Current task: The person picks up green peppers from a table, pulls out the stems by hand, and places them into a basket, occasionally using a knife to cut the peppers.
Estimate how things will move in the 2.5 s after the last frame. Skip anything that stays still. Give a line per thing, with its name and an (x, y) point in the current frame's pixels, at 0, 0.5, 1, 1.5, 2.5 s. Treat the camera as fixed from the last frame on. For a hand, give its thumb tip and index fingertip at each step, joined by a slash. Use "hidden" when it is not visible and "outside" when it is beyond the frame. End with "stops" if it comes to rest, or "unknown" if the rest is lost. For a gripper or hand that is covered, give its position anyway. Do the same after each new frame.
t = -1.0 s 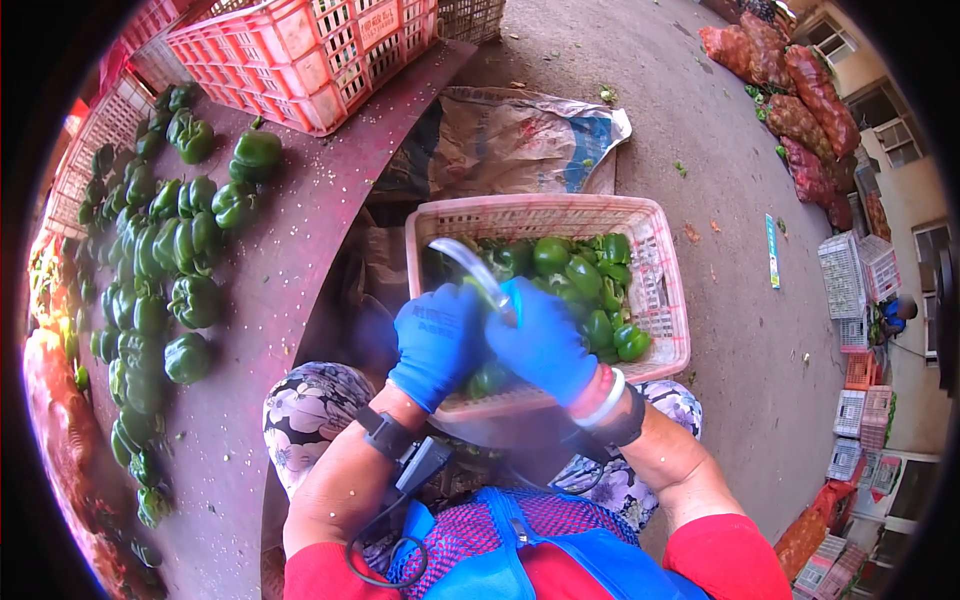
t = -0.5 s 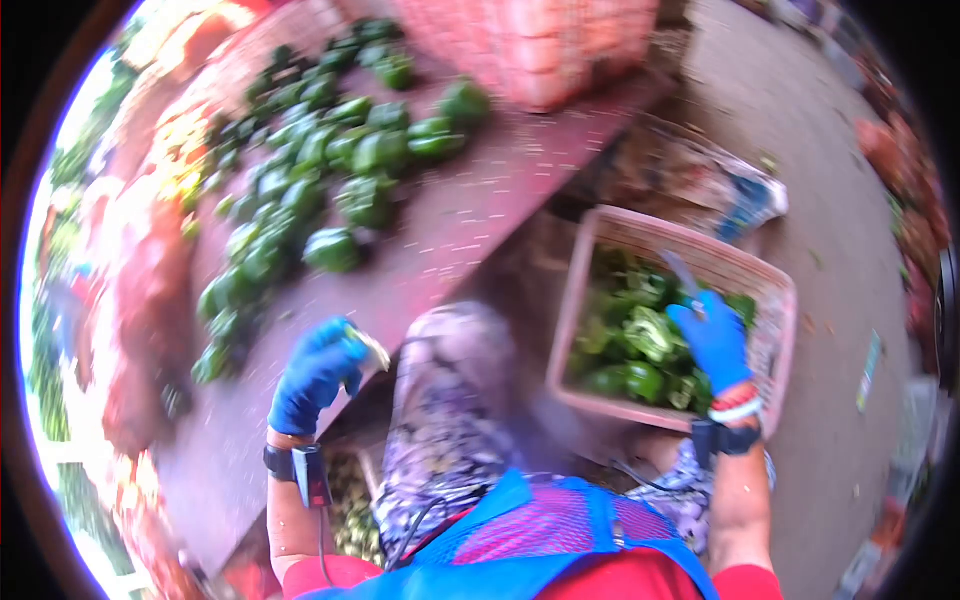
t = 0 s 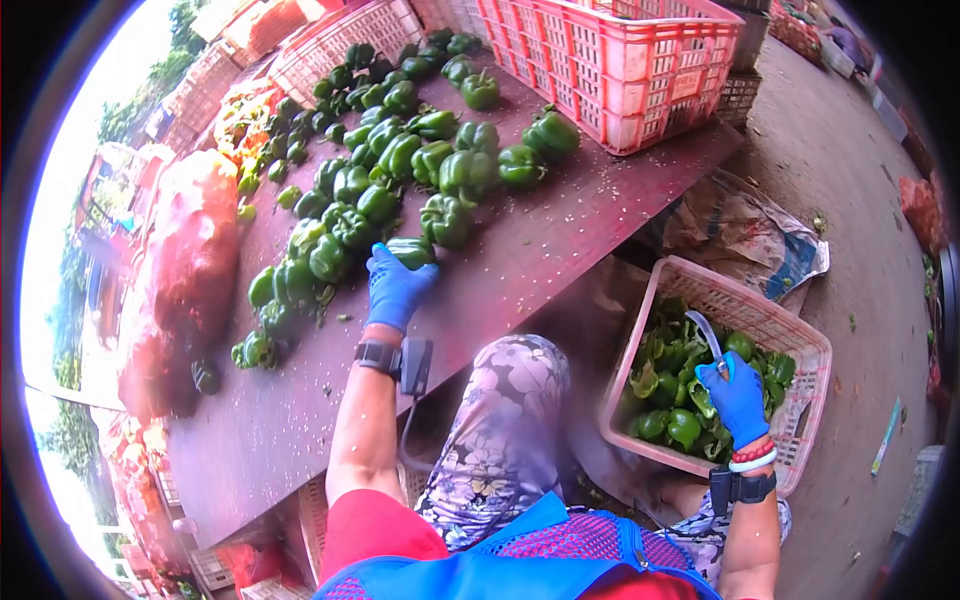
small curved knife: (711, 340) (702, 343) (712, 382) (716, 380) hidden
green bell pepper: (408, 253) (502, 264) (696, 339) (696, 338) (709, 353)
left hand: (429, 265)/(382, 245) (508, 292)/(511, 258) (711, 370)/(693, 311) (711, 369)/(692, 305) (715, 371)/(725, 329)
right hand: (702, 371)/(715, 375) (689, 374)/(696, 353) (706, 386)/(728, 343) (719, 377)/(742, 339) (828, 399)/(770, 357)

